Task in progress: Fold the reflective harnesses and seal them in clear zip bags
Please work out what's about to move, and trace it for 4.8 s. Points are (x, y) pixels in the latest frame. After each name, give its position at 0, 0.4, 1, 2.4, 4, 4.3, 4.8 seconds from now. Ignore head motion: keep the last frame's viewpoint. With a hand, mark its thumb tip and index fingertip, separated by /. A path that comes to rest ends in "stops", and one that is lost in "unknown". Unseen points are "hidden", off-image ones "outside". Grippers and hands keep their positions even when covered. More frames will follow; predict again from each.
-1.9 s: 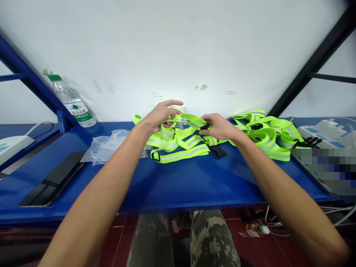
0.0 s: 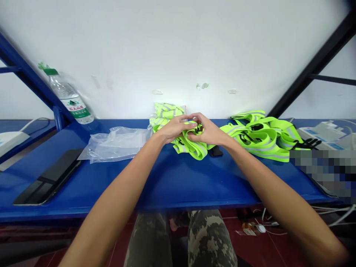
neon yellow reflective harness: (188, 141) (190, 139) (184, 137) (198, 136) (200, 108) (190, 140) (188, 140)
left hand: (199, 126)/(199, 119) (177, 129)/(184, 123) (180, 115)/(180, 114) (186, 117)/(185, 124) (155, 57)/(155, 52) (182, 118)/(183, 114) (179, 123)/(178, 121)
right hand: (189, 137)/(186, 119) (213, 154)/(205, 139) (198, 142)/(194, 130) (209, 128)/(209, 120) (252, 48)/(241, 59) (200, 122)/(199, 123) (201, 131)/(207, 129)

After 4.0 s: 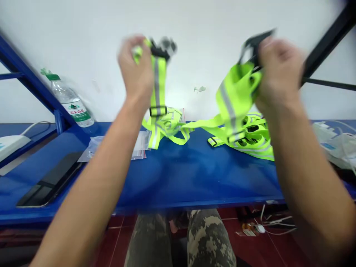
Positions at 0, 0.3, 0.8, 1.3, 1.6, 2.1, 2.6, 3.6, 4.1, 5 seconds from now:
neon yellow reflective harness: (197, 111) (188, 141) (187, 142) (185, 141) (184, 141) (185, 143) (188, 139) (196, 115) (197, 125) (188, 148)
left hand: (154, 64)/(154, 59) (180, 120)/(181, 117) (178, 125)/(177, 124) (177, 125)/(175, 127) (177, 125)/(175, 127) (181, 125)/(179, 130) (171, 129)/(179, 122) (152, 87)/(148, 104) (147, 115)/(147, 110) (168, 179)/(166, 152)
right hand: (243, 56)/(234, 66) (197, 124)/(196, 125) (199, 132)/(205, 131) (206, 132)/(205, 134) (205, 132)/(204, 135) (201, 135)/(200, 139) (213, 128)/(210, 121) (267, 63)/(270, 79) (255, 94)/(258, 91) (237, 147)/(236, 142)

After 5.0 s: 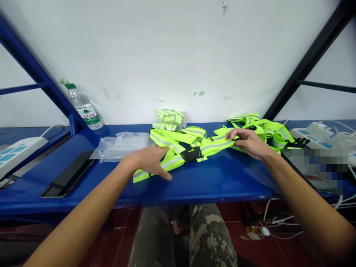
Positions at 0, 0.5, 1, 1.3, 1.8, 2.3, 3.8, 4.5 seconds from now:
neon yellow reflective harness: (188, 147) (192, 145) (193, 145) (193, 145) (188, 145) (186, 144) (177, 147) (182, 144)
left hand: (170, 175)/(169, 151) (201, 149)/(187, 134) (199, 147)/(190, 132) (198, 137)/(193, 139) (192, 148)/(187, 143) (188, 149)/(185, 149) (147, 161)/(155, 151) (198, 149)/(195, 146)
right hand: (234, 145)/(233, 140) (223, 153)/(226, 148) (225, 147)/(222, 138) (219, 144)/(208, 130) (203, 151)/(199, 142) (207, 152)/(198, 148) (194, 161)/(184, 157) (194, 165)/(189, 162)

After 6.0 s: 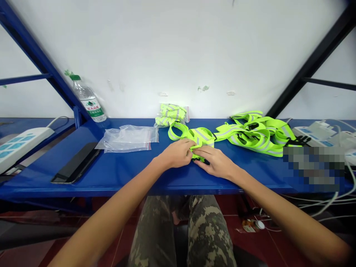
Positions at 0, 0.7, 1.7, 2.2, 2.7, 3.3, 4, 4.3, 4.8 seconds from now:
neon yellow reflective harness: (193, 141) (187, 141) (186, 146) (189, 145) (190, 142) (193, 146) (197, 146) (197, 145) (195, 144)
left hand: (190, 151)/(197, 147) (192, 156)/(186, 152) (188, 146)/(184, 143) (187, 146)/(183, 143) (187, 154)/(199, 151) (189, 156)/(200, 150) (191, 148)/(186, 140) (193, 147)/(193, 141) (189, 145)/(185, 142)
right hand: (196, 162)/(191, 154) (196, 159)/(191, 148) (195, 148)/(194, 149) (200, 141)/(197, 141) (197, 126)/(204, 125) (204, 114)/(206, 110) (196, 174)/(190, 157) (196, 167)/(190, 153) (197, 164)/(194, 150)

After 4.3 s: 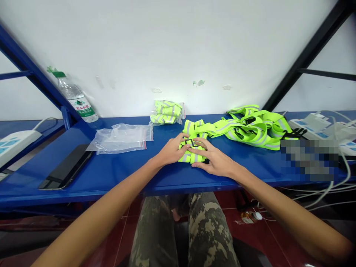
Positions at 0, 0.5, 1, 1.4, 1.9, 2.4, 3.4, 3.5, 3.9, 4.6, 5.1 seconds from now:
left hand: (189, 145)/(190, 138) (185, 143)/(182, 140) (191, 142)/(185, 147) (194, 145)/(186, 142) (185, 133)/(181, 146) (186, 138)/(180, 132) (188, 136)/(182, 139) (188, 134)/(183, 139) (187, 134)/(184, 139) (183, 130)/(180, 134) (188, 132)/(184, 137)
right hand: (193, 165)/(187, 150) (194, 162)/(191, 148) (194, 162)/(191, 147) (194, 151)/(195, 152) (193, 145)/(189, 138) (191, 147)/(190, 145) (190, 160)/(186, 147) (190, 158)/(187, 148) (191, 146)/(188, 142) (186, 154)/(185, 142) (190, 142)/(188, 140)

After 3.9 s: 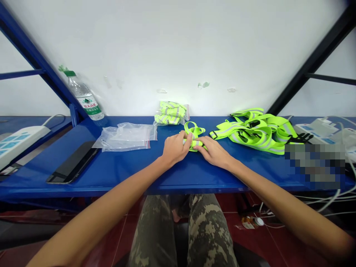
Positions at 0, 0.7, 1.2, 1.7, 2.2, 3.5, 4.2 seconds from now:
neon yellow reflective harness: (192, 138) (191, 142) (192, 139) (192, 138) (191, 137) (186, 128) (181, 127)
left hand: (191, 134)/(188, 139) (187, 131)/(184, 135) (192, 133)/(188, 138) (187, 125)/(187, 128) (185, 124)/(187, 127) (175, 119)/(177, 123) (165, 123)/(164, 120)
right hand: (194, 147)/(191, 142) (189, 154)/(189, 142) (194, 142)/(191, 140) (191, 132)/(201, 125) (185, 142)/(189, 128) (173, 127)/(179, 122) (173, 127)/(178, 123)

